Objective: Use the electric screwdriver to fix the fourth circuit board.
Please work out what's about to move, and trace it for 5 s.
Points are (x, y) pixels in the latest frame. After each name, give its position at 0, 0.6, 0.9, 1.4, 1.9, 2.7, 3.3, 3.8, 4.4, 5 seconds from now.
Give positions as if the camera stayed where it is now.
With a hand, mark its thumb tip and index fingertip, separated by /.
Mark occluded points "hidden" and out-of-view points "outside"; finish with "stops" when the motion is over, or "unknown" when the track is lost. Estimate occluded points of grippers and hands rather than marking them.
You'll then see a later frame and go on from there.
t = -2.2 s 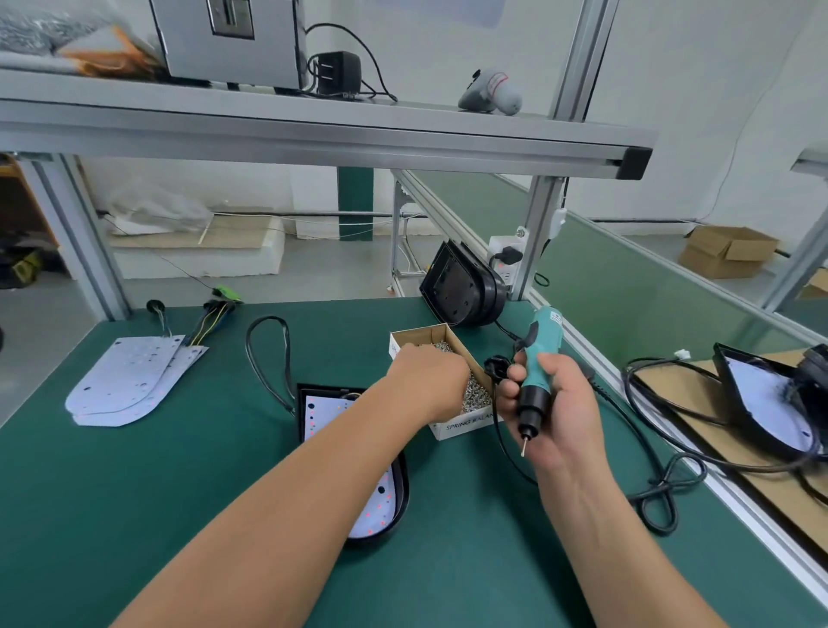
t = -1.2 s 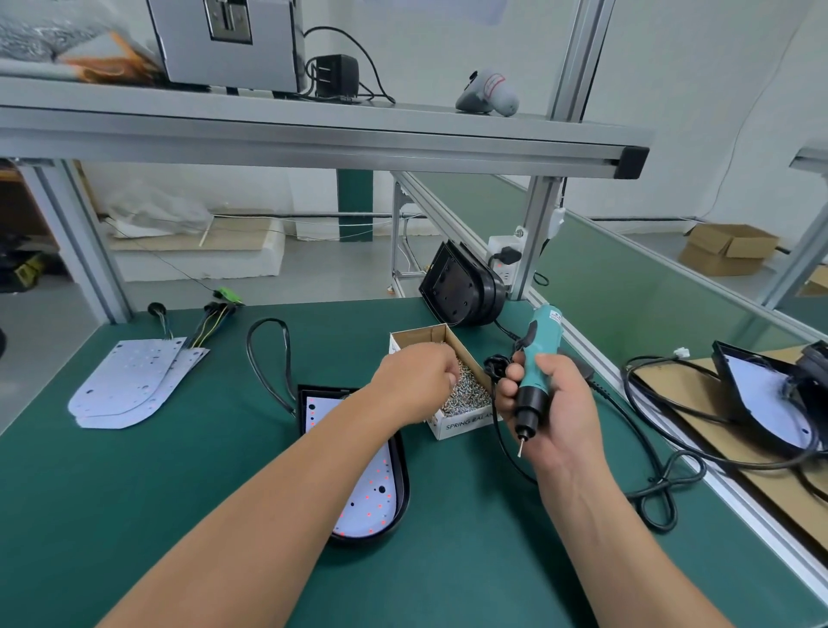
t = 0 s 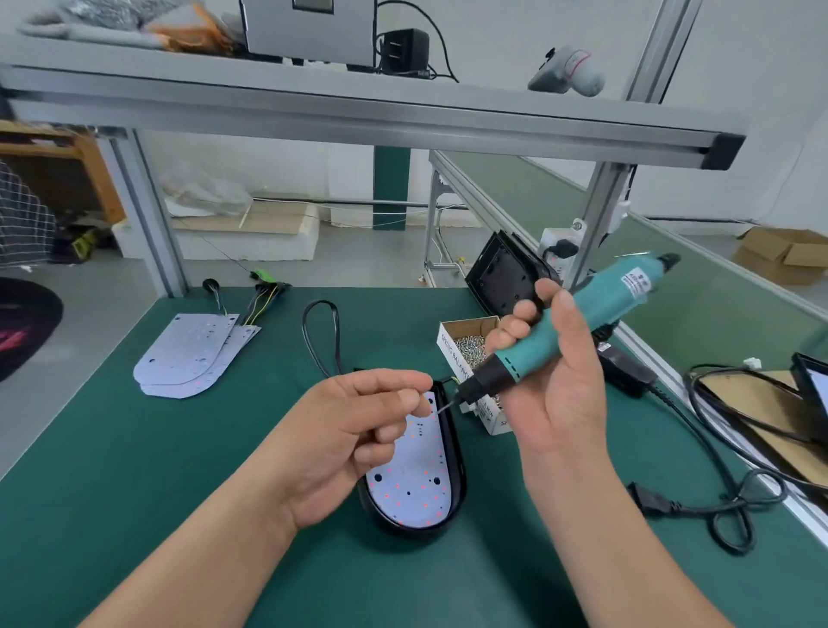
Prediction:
teal electric screwdriver: (559, 331) (566, 347) (566, 348) (566, 347) (561, 342) (562, 331) (548, 354) (552, 353) (508, 361) (495, 361)
black lamp housing with white LED board and cable: (413, 462) (413, 462) (413, 462) (413, 462) (413, 462) (413, 462) (413, 462) (413, 462) (398, 453) (396, 456)
small silver screws: (428, 405) (439, 418) (433, 418) (435, 424) (434, 428) (431, 430) (434, 427) hidden hidden hidden
left hand: (419, 413)/(428, 393) (436, 425)/(440, 408) (423, 424)/(434, 412) (427, 429)/(435, 418) (431, 433)/(442, 417) (422, 437)/(439, 428) (432, 430)/(446, 417) (366, 355)/(365, 375) (375, 424)/(344, 436) (375, 424)/(335, 421)
right hand: (547, 294)/(531, 290) (557, 302)/(551, 304) (564, 300)/(560, 303) (549, 304)/(549, 308) (540, 303)/(541, 307) (526, 305)/(524, 307) (535, 313)/(530, 327) (533, 313)/(531, 326) (472, 343)/(478, 341) (452, 355)/(457, 349)

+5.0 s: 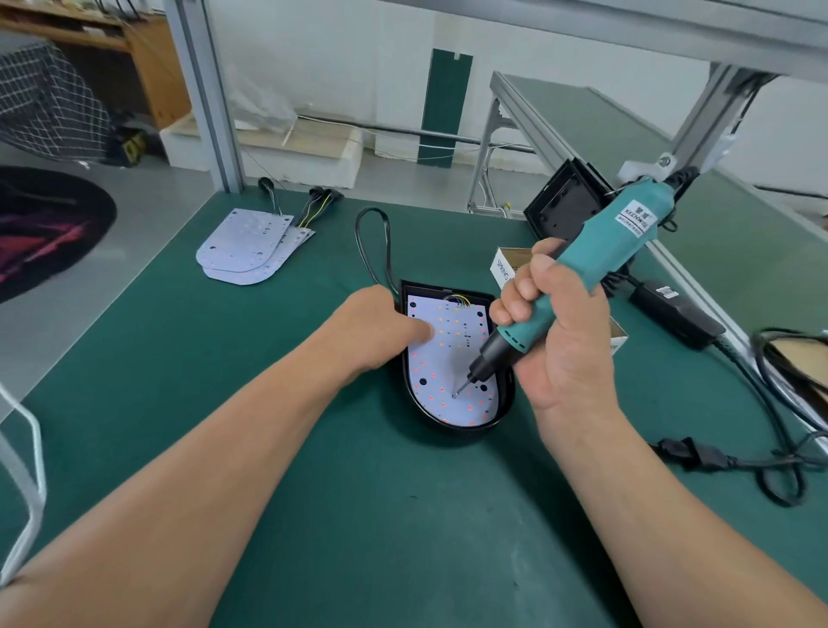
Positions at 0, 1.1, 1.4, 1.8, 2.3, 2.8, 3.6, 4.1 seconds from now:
teal electric screwdriver: (574, 273) (636, 241) (627, 275) (636, 273) (668, 269) (672, 265) (668, 263) (641, 272)
left hand: (427, 331)/(390, 321) (425, 328)/(390, 321) (374, 293)/(392, 291) (416, 235)/(419, 253) (464, 312)/(478, 307) (488, 341)/(499, 338) (485, 346)/(495, 336) (472, 342)/(493, 335)
right hand: (526, 263)/(534, 256) (555, 243)/(561, 224) (607, 236)/(612, 239) (618, 235)/(625, 236) (661, 223)/(663, 226) (660, 220)/(661, 219) (645, 223)/(650, 221) (629, 225)/(620, 236)

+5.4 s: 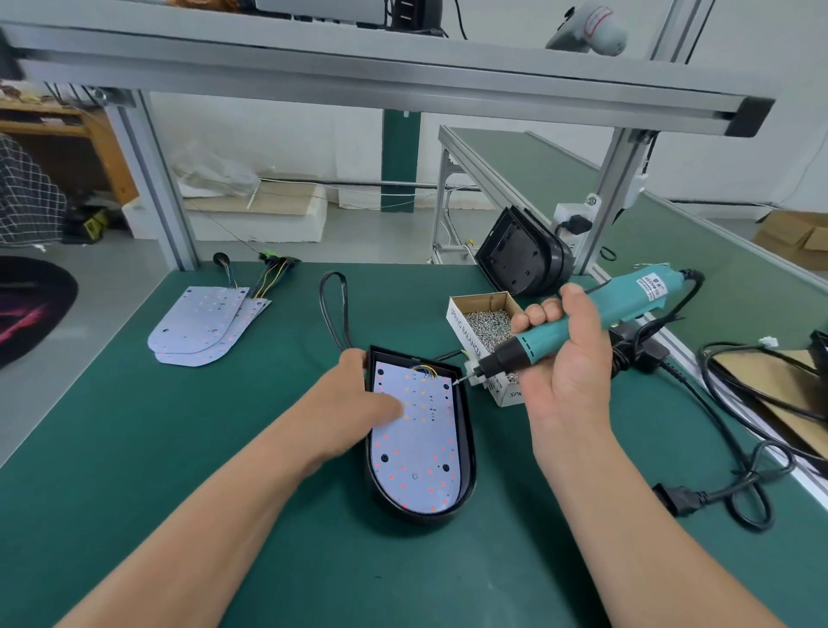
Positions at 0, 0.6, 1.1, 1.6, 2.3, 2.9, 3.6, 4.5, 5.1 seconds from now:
teal electric screwdriver: (582, 319) (566, 313) (561, 312) (563, 313) (544, 303) (574, 306) (579, 305) (595, 307) (588, 308)
left hand: (394, 414)/(383, 379) (395, 412)/(383, 379) (395, 414)/(384, 379) (397, 412)/(383, 379) (397, 414)/(384, 379) (377, 357)/(372, 377) (410, 339)/(409, 353) (427, 388)/(437, 378) (422, 395)/(439, 384)
right hand: (556, 286)/(561, 297) (530, 292)/(542, 296) (521, 294)/(531, 296) (521, 293)/(533, 295) (490, 300)/(503, 306) (537, 284)/(538, 276) (562, 275)/(562, 271) (575, 272)/(574, 267) (565, 273)/(565, 269)

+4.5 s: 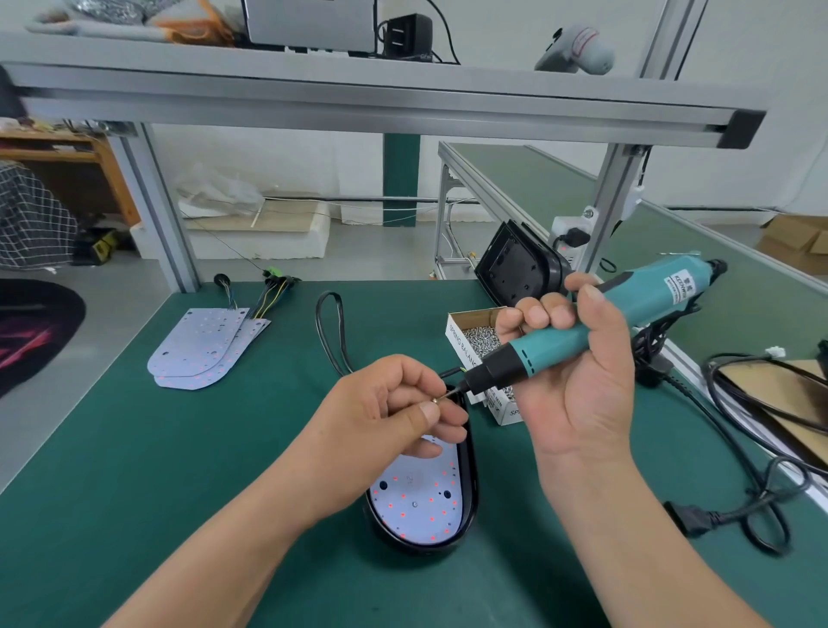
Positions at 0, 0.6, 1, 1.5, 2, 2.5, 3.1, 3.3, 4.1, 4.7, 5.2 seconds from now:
teal electric screwdriver: (590, 324) (582, 326) (581, 324) (579, 323) (568, 327) (572, 330) (539, 337) (529, 338) (514, 332) (506, 323) (610, 311)
black lamp housing with white LED board and cable: (420, 466) (420, 466) (420, 466) (420, 466) (420, 466) (420, 466) (440, 475) stops
left hand: (423, 408)/(433, 398) (418, 416)/(435, 404) (414, 413)/(430, 404) (415, 416)/(440, 407) (414, 408)/(439, 390) (395, 399)/(404, 332) (411, 447)/(412, 393) (412, 450)/(417, 395) (414, 450)/(419, 391) (417, 452)/(423, 396) (412, 444)/(422, 397)
right hand: (568, 289)/(567, 285) (558, 290)/(558, 287) (558, 290)/(556, 288) (550, 291)/(550, 288) (543, 292)/(541, 294) (553, 293)/(554, 300) (515, 306)/(524, 312) (504, 308)/(511, 312) (488, 312)/(491, 308) (455, 334)/(459, 316) (585, 278)/(570, 286)

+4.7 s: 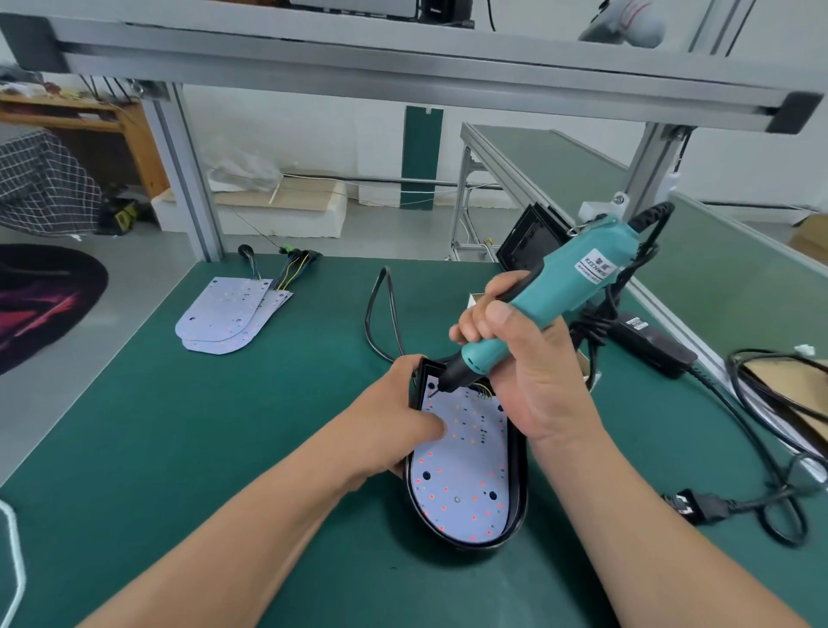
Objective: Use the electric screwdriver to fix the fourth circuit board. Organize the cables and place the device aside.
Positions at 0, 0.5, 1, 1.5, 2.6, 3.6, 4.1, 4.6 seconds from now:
teal electric screwdriver: (546, 297) (647, 293) (652, 368) hidden (636, 389) stops
black lamp housing with white LED board and cable: (464, 454) (464, 450) (465, 444) (445, 420) (401, 397) (417, 454) stops
left hand: (438, 425)/(445, 372) (432, 418)/(444, 373) (435, 405)/(450, 369) (424, 366)/(448, 348) (310, 268)/(371, 290) (395, 373)/(418, 331) (435, 377)/(447, 359) (425, 375)/(431, 351)
right hand: (486, 309)/(489, 293) (620, 261)/(602, 269) (622, 356)/(630, 360) (558, 332)/(547, 312) (447, 356)/(459, 351) (408, 387)/(438, 340) (417, 353)/(420, 314) (453, 352)/(451, 349)

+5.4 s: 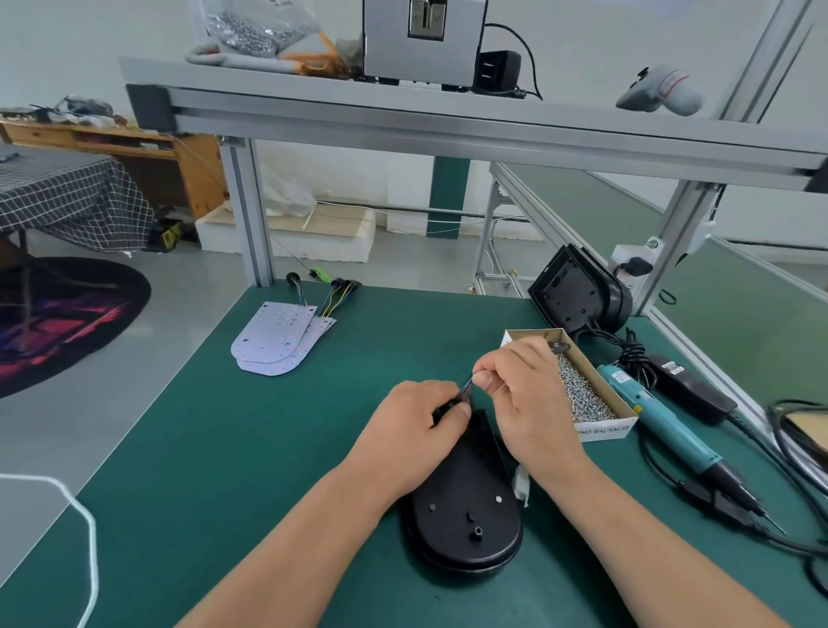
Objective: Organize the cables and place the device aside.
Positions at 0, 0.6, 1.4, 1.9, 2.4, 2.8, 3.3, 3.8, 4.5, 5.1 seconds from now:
black lamp housing with white LED board and cable: (462, 489) (463, 492) (457, 496) (462, 489) (464, 490) (463, 489) (460, 489) (461, 488) (461, 491) (476, 500)
left hand: (465, 404)/(447, 420) (469, 418)/(479, 397) (446, 432)/(466, 398) (450, 427)/(469, 408) (447, 426)/(465, 405) (450, 426)/(463, 392) (466, 409)/(479, 395) (463, 407)/(475, 403) (460, 432)/(432, 382) (467, 434)/(433, 419)
right hand: (484, 366)/(481, 379) (481, 365)/(480, 376) (479, 373)/(471, 381) (478, 387)/(487, 399) (459, 417)/(461, 398) (468, 408)/(463, 399) (482, 400)/(476, 401) (490, 378)/(490, 393) (488, 395)/(473, 388) (474, 412)/(464, 402)

